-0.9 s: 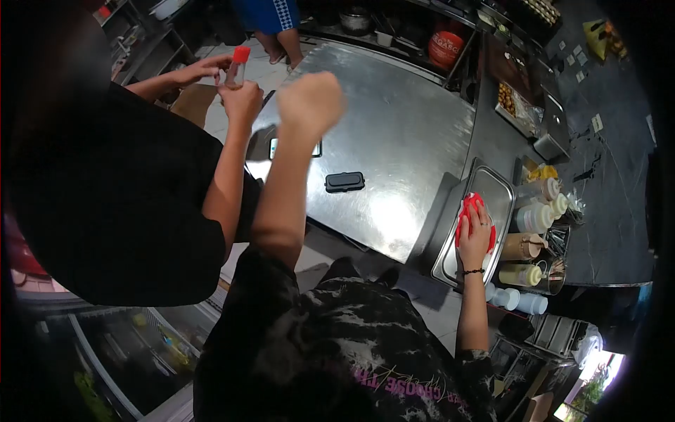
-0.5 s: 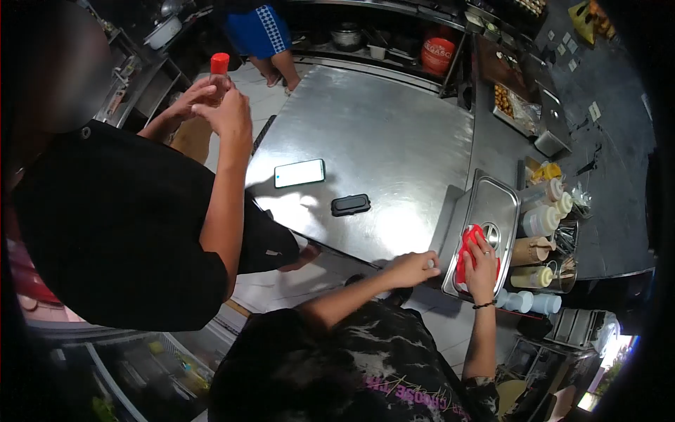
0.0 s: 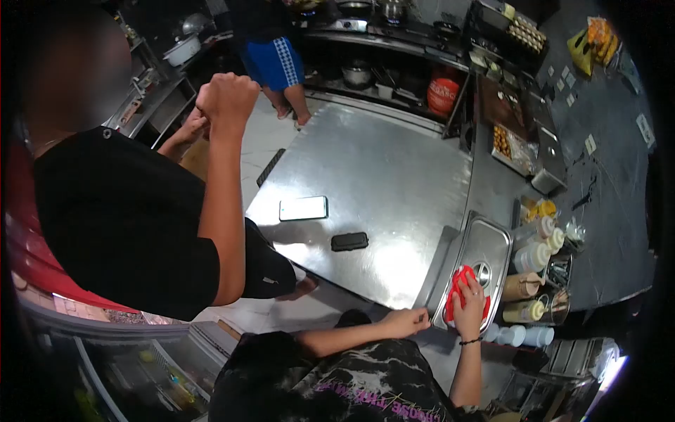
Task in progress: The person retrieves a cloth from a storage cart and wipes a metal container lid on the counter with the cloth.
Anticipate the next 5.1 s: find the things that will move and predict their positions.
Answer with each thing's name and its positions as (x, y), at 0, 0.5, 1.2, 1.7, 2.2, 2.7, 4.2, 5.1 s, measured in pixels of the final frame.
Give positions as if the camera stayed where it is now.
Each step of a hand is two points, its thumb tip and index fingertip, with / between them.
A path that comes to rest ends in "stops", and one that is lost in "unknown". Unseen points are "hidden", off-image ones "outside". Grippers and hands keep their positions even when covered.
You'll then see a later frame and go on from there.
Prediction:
red and white cloth: (464, 292) (462, 294) (458, 306) (460, 313) (465, 303) (490, 245) (489, 239) (462, 321)
left hand: (429, 325)/(422, 322) (359, 224)/(356, 219) (409, 318)/(410, 306) (435, 325)/(443, 292) stops
right hand: (456, 295)/(460, 280) (455, 296)/(459, 283) (450, 304)/(454, 292) (455, 305)/(456, 295) (461, 300)/(463, 283) (483, 241)/(495, 230) (483, 234)/(492, 224) (455, 327)/(459, 310)

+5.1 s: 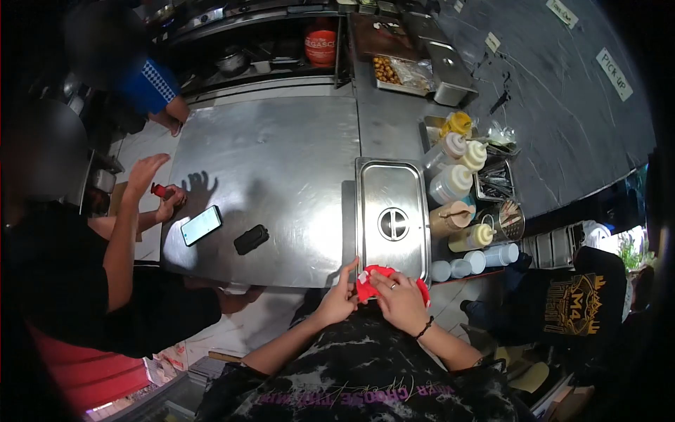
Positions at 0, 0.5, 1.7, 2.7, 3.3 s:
red and white cloth: (386, 285) (390, 192) (332, 248) hidden (50, 184)
left hand: (363, 294)/(356, 261) (363, 293)/(356, 260) (227, 272)/(216, 265) (219, 318)/(216, 311) (215, 316)/(214, 309)
right hand: (381, 294)/(376, 275) (378, 195)/(377, 178) (346, 213)/(312, 218) (56, 195)/(50, 159) (58, 183)/(61, 167)

